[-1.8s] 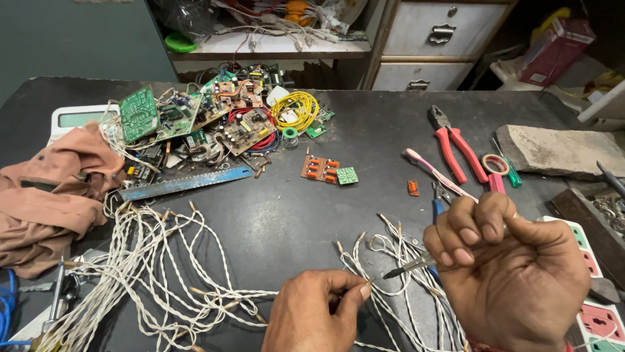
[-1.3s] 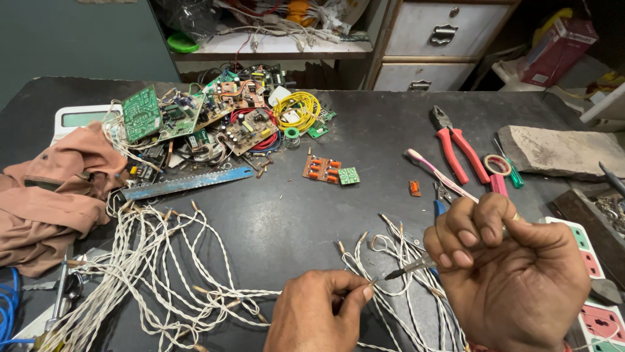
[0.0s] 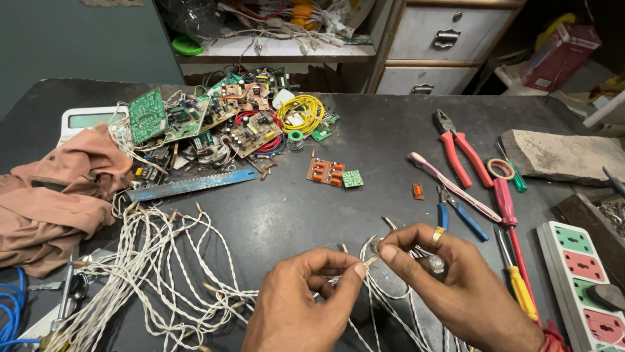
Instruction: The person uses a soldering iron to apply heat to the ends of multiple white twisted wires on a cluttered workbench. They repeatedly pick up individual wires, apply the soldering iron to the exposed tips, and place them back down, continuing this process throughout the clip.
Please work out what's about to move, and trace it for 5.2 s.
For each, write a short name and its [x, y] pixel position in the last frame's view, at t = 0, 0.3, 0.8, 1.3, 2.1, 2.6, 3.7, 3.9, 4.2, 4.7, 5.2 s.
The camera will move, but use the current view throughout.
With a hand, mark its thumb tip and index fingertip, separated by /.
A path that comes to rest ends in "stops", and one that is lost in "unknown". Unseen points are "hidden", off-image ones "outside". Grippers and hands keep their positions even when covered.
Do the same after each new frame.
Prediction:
clear-handled probe tool with black tip: [434, 265] [432, 267] [433, 267] [456, 258] [429, 270] [423, 270] [418, 274] [424, 269] [429, 264] [436, 258] [432, 259]
white twisted-wire string lights: [367, 264] [373, 264] [374, 266] [366, 271] [374, 284] [374, 284] [376, 290] [376, 283] stops
left hand: [363, 271]/[357, 268] [370, 272]/[366, 260] [369, 272]/[369, 260] [365, 273]/[360, 268] [371, 286]/[367, 285] [374, 285]/[366, 284] [370, 294]/[367, 287] [374, 286]/[367, 285] [377, 285]/[366, 287] [381, 292]/[368, 292] [378, 288]/[369, 289]
right hand: [395, 259]/[391, 255] [386, 265]/[381, 263] [385, 263]/[382, 266] [550, 239]/[497, 247] [536, 248]/[499, 269] [519, 249]/[487, 267] [500, 244]/[472, 263] [520, 251]/[493, 265] [526, 239]/[495, 251] [521, 221]/[491, 228] [524, 230]/[497, 241]

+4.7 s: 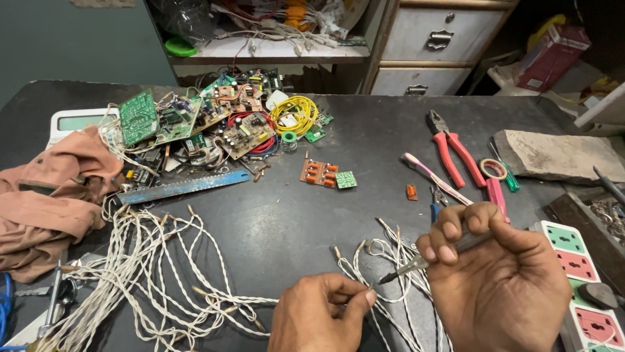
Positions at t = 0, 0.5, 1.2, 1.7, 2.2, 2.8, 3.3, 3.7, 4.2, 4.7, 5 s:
clear-handled probe tool with black tip: [428, 259] [424, 260] [414, 267] [416, 267] [412, 275] [419, 267] [426, 259] [426, 256] [422, 260] [427, 257] [426, 257]
white twisted-wire string lights: [371, 288] [369, 286] [365, 283] [366, 283] [371, 285] [370, 282] [368, 277] stops
left hand: [374, 294]/[361, 294] [370, 290]/[361, 290] [367, 292]/[360, 289] [365, 291]/[360, 288] [367, 291]/[362, 287] [369, 285]/[366, 282] [369, 280]/[364, 279] [369, 276]/[364, 275] stops
right hand: [512, 222]/[482, 229] [514, 231]/[488, 242] [512, 245]/[490, 266] [514, 248]/[488, 264] [506, 254]/[482, 272] [524, 244]/[501, 266] [533, 230]/[513, 252] [532, 225]/[512, 247] [532, 235]/[510, 259] [530, 226]/[517, 247] [532, 225]/[517, 249]

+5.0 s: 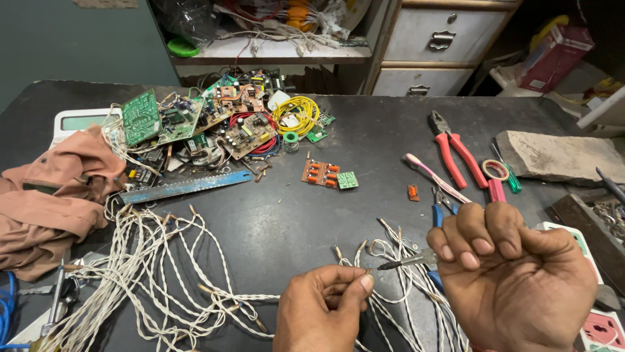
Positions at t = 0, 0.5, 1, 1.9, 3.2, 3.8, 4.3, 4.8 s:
clear-handled probe tool with black tip: [428, 258] [427, 259] [426, 256] [488, 244] [433, 257] stops
white twisted-wire string lights: [367, 275] [367, 275] [368, 273] [354, 271] [283, 286] [279, 288] [282, 288] [285, 288]
left hand: [370, 276]/[365, 275] [374, 273]/[369, 271] [368, 279]/[365, 276] [357, 267]/[353, 261] [185, 277]/[175, 276] [233, 298]/[232, 275] [208, 285]/[209, 272] [262, 303]/[258, 283]
right hand: [535, 227]/[519, 250] [533, 236]/[516, 255] [533, 234]/[518, 261] [492, 201]/[479, 231] [390, 250]/[396, 254] [389, 247]/[396, 253] [400, 249]/[404, 255] [392, 247]/[397, 253]

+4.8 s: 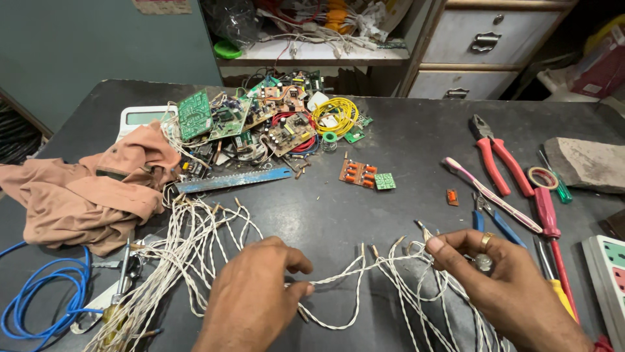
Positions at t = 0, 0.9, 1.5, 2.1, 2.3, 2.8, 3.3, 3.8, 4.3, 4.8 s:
clear-handled probe tool with black tip: [481, 262] [478, 272] [439, 288] [465, 276] [464, 277] [467, 277] [487, 262] [477, 267] [472, 272] [467, 273]
white twisted-wire string lights: [327, 281] [341, 280] [380, 271] [392, 271] [397, 271] [404, 264] [395, 268] [399, 280] [403, 285] [405, 287]
left hand: [306, 293]/[301, 274] [317, 291]/[319, 276] [372, 278]/[362, 257] [385, 281]/[383, 284] [395, 277]/[393, 280] [399, 270]/[394, 267] [394, 273]/[386, 269] [391, 287]/[384, 283] [397, 290]/[390, 289] [401, 290]/[395, 289]
right hand: [436, 249]/[440, 256] [428, 271]/[439, 272] [389, 281]/[389, 279] [419, 268]/[412, 253] [416, 267]/[410, 258] [420, 265]/[414, 260] [447, 246]/[441, 237] [611, 251]/[569, 272] [597, 253]/[564, 277] [591, 256]/[553, 279]

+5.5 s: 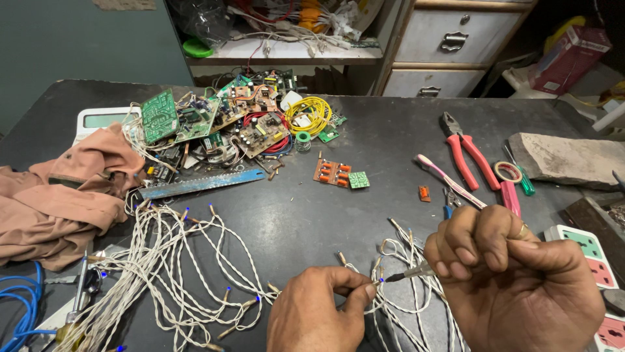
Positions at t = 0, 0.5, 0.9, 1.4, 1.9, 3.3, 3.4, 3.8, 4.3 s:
clear-handled probe tool with black tip: [428, 268] [425, 270] [424, 269] [425, 269] [424, 269] [449, 285] [432, 263] [411, 291] [428, 295]
white twisted-wire string lights: [375, 284] [374, 284] [375, 284] [376, 283] [375, 283] [360, 259] [348, 248] [340, 265] [306, 292]
left hand: [367, 292]/[366, 293] [366, 291]/[365, 292] [369, 293]/[367, 294] [369, 294]/[368, 292] [369, 295]/[368, 295] [353, 271]/[345, 267] [346, 257]/[340, 255] [339, 235]/[324, 230] [262, 267]/[252, 267]
right hand: [534, 245]/[505, 264] [523, 245]/[498, 263] [528, 247]/[500, 262] [530, 246]/[500, 262] [527, 243]/[499, 262] [433, 224]/[423, 231] [390, 258]/[384, 252] [366, 299]/[367, 296] [395, 308]/[401, 312]

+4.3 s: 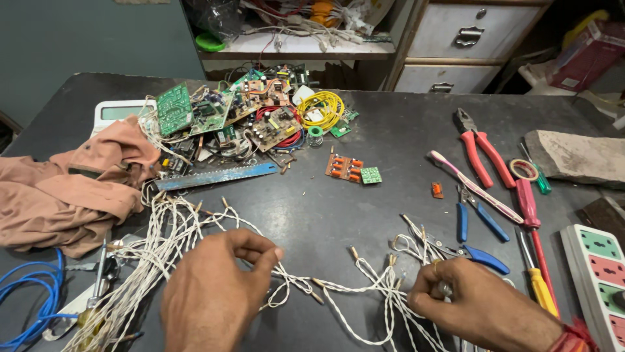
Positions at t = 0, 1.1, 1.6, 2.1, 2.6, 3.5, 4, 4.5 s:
clear-handled probe tool with black tip: [444, 288] [417, 297] [446, 290] [490, 255] [457, 265] [442, 271] [477, 259] [469, 261]
white twisted-wire string lights: [322, 283] [322, 254] [346, 236] [385, 257] [392, 260] [396, 265] [380, 271] [389, 282]
left hand: [279, 256]/[269, 257] [250, 223]/[244, 229] [346, 227]/[350, 229] [383, 260]/[378, 255] [383, 262]/[375, 264] [394, 259]/[382, 260] [382, 267]/[370, 269] [388, 280]/[381, 291]
right hand: [411, 301]/[417, 305] [376, 285]/[373, 278] [404, 283]/[404, 283] [532, 224]/[492, 239] [414, 262]/[407, 256] [405, 257]/[405, 258] [558, 225]/[522, 237] [550, 230]/[513, 244]

